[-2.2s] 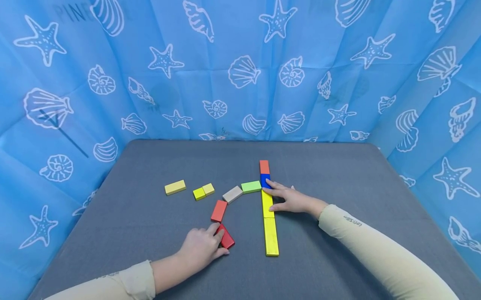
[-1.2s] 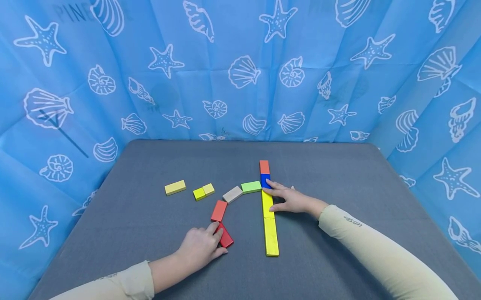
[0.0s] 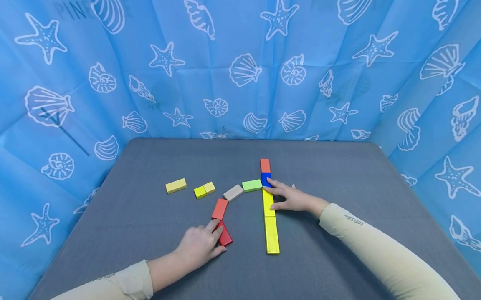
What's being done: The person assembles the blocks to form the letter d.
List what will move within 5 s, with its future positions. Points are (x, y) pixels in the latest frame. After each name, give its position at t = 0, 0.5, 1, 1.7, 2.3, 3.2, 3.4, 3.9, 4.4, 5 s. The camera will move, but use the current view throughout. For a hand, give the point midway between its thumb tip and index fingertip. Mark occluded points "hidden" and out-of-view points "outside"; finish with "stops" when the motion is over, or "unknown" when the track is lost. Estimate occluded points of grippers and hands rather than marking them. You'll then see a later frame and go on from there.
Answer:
pale yellow rectangular block: (176, 186) (176, 186) (176, 186) (176, 186) (175, 186) (240, 245) (244, 248) stops
left hand: (229, 239) (229, 239) (228, 240) (183, 189) (178, 193) (241, 250) (246, 255) (246, 256) (246, 256) (240, 249)

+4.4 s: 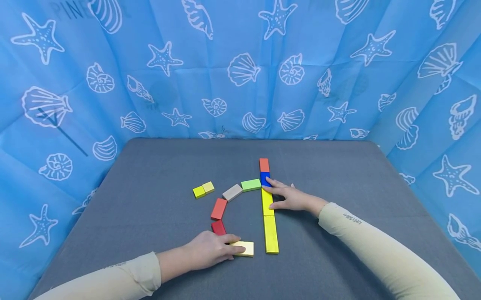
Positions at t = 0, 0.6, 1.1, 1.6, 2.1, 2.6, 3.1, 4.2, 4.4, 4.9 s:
bright yellow square block: (198, 192) (198, 192) (198, 192) (198, 192) (199, 192) (203, 197) (249, 234) (260, 251) stops
left hand: (245, 256) (239, 249) (240, 247) (207, 196) (206, 197) (210, 204) (254, 241) (266, 252) stops

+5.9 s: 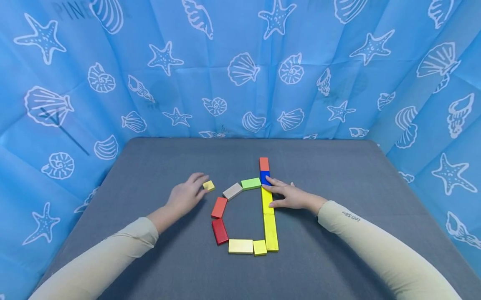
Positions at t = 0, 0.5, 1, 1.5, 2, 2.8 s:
pale yellow square block: (209, 186) (209, 188) (204, 187) (237, 234) (267, 271) (276, 262)
left hand: (215, 186) (214, 189) (211, 192) (243, 240) (272, 279) (276, 277)

